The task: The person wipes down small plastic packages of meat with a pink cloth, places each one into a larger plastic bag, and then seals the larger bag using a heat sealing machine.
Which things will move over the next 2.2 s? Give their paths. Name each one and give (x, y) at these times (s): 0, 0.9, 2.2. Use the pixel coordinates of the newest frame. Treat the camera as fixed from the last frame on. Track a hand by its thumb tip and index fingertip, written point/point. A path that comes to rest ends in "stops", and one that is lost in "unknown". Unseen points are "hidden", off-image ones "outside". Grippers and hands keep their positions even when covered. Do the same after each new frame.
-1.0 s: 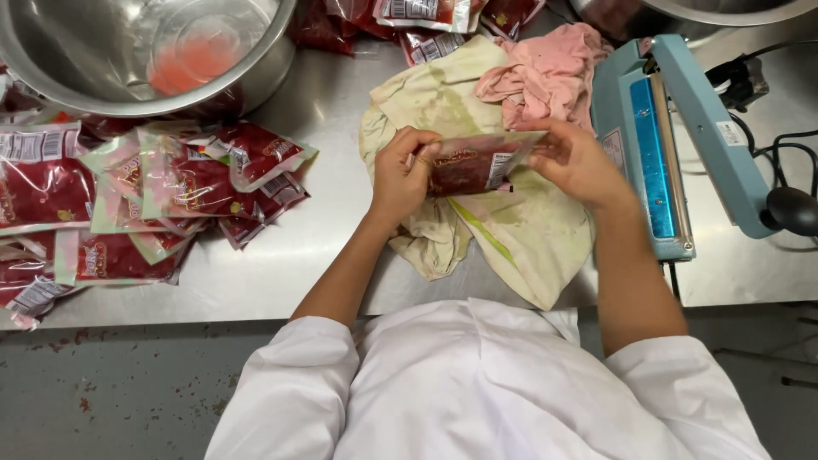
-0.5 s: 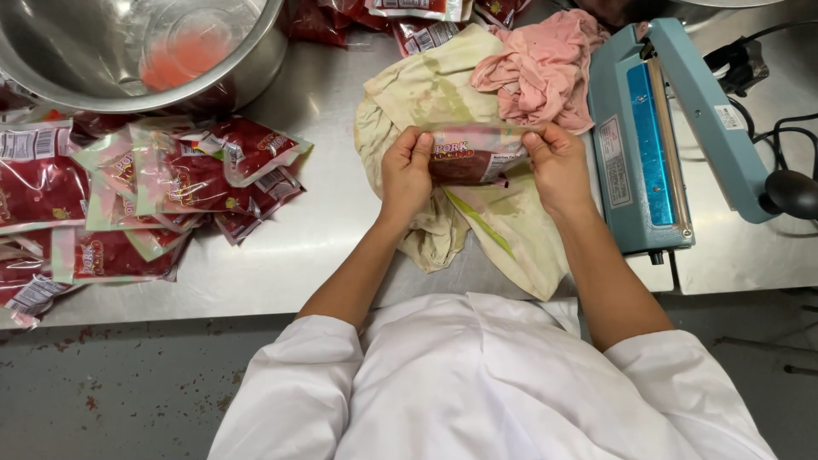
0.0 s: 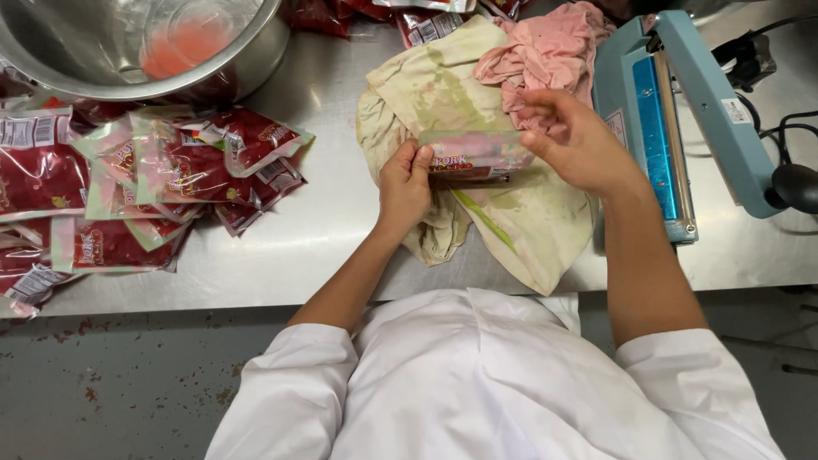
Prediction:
red printed plastic meat pouch: (476, 157) (633, 193) (623, 127)
blue heat sealer lever with black knob: (720, 115) (720, 115) (691, 110)
left hand: (424, 146)/(430, 166) (607, 191)/(605, 188) (642, 121)/(591, 122)
right hand: (518, 142)/(522, 106) (703, 193)/(709, 207) (727, 189)/(735, 170)

